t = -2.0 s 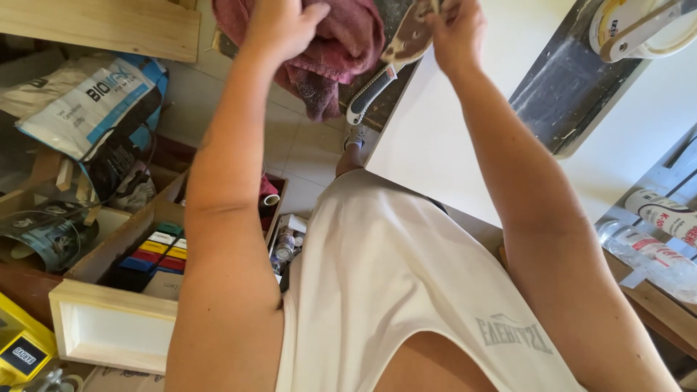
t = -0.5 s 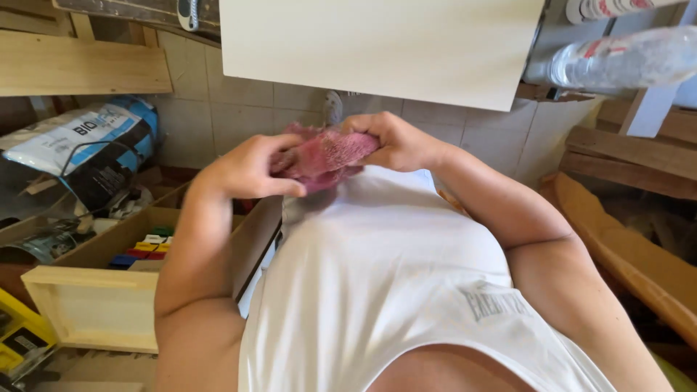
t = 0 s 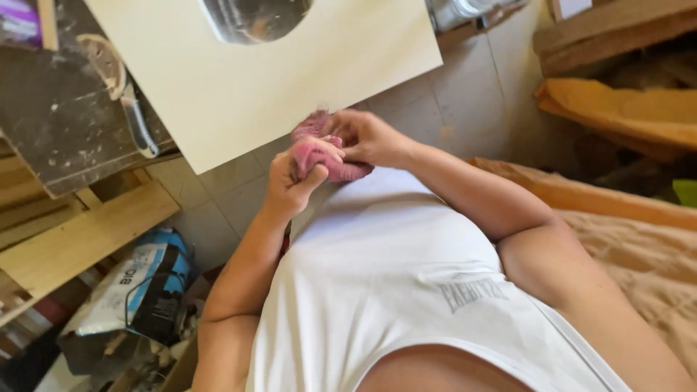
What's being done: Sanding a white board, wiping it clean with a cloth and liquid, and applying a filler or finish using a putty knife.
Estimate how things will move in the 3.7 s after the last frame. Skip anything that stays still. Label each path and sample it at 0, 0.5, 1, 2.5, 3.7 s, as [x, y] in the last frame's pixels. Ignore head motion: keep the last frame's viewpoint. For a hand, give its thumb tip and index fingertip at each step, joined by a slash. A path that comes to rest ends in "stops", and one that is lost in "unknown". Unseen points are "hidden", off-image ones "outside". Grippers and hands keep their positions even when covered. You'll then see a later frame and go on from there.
dark pink cloth: [325, 152] [407, 102] [422, 77] [346, 104] [397, 51]
clear plastic bottle: [470, 9] outside [470, 67] [535, 13] [472, 74]
left hand: [326, 165]/[323, 168] [412, 107]/[401, 103] [430, 87]/[428, 79] [330, 99]/[320, 97] [406, 72]/[394, 70]
right hand: [328, 148]/[327, 130] outside [465, 95]/[469, 33] [498, 15]/outside [470, 105]/[445, 53]

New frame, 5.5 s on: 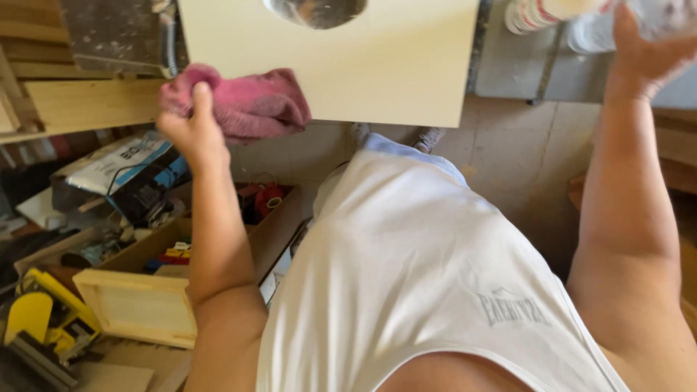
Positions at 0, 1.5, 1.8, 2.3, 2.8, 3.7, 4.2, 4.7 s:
dark pink cloth: [240, 102] [279, 83] [278, 81] [281, 79] [283, 81] [285, 79] [275, 79] [299, 79]
clear plastic bottle: [637, 24] [622, 29] stops
left hand: [205, 85]/[198, 83] [279, 35]/[284, 47] [280, 40]/[280, 44] [284, 37]/[285, 51] [288, 27]/[284, 33] [289, 26]/[289, 32] [312, 37]/[315, 55] [312, 31]/[311, 51]
right hand: [625, 3]/[659, 3] [434, 106]/[466, 67] stops

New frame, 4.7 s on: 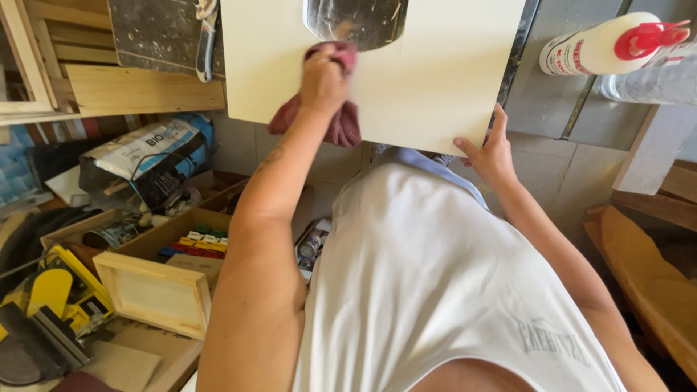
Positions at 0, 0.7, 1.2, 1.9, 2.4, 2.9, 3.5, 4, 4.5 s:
dark pink cloth: [330, 103] [335, 101] [341, 101] [355, 104] [366, 112] [372, 98] [358, 109] [327, 104] [310, 98]
left hand: [348, 60]/[345, 78] [375, 68]/[373, 81] [392, 67]/[377, 78] [407, 73]/[391, 80] [400, 91]/[382, 96] [420, 48]/[398, 63] [376, 83]/[371, 92] [336, 71]/[337, 83] [319, 66]/[318, 76]
right hand: [458, 141]/[493, 106] [459, 142]/[494, 106] [459, 143]/[494, 107] [458, 144]/[492, 108] [459, 143]/[492, 108] [459, 145]/[491, 109] [456, 148]/[492, 110] [451, 112]/[492, 60] [435, 104]/[498, 39]

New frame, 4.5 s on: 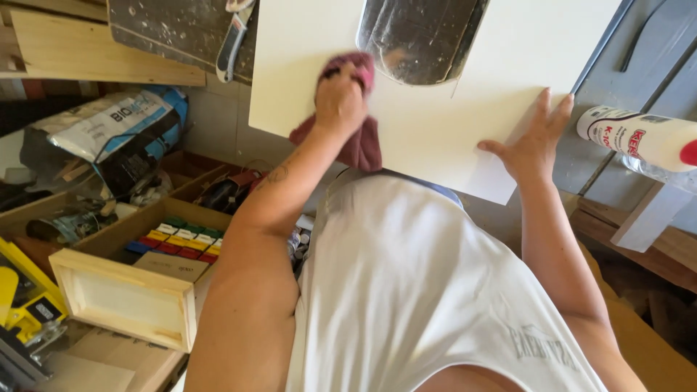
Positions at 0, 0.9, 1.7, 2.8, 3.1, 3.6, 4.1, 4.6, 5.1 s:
dark pink cloth: [346, 114] [340, 109] [344, 116] [357, 118] [362, 119] [377, 116] [374, 120] [339, 106] [339, 86]
left hand: [362, 83]/[359, 93] [350, 78]/[356, 85] [359, 83]/[356, 101] [390, 100]/[395, 106] [384, 96]/[383, 106] [422, 90]/[425, 104] [407, 99]/[402, 114] [357, 70]/[340, 83] [363, 15]/[359, 31]

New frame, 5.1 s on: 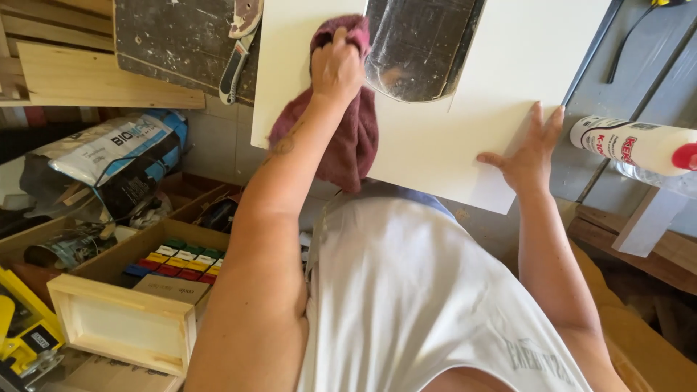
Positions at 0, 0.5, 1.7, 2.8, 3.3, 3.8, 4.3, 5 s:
dark pink cloth: [340, 109] [344, 104] [337, 133] stops
left hand: [361, 43]/[358, 57] [362, 31]/[355, 40] [354, 95]/[347, 104] [355, 95]/[341, 105] [362, 96]/[359, 116] [353, 100]/[352, 107] [358, 91]/[347, 112] [348, 93]/[341, 109]

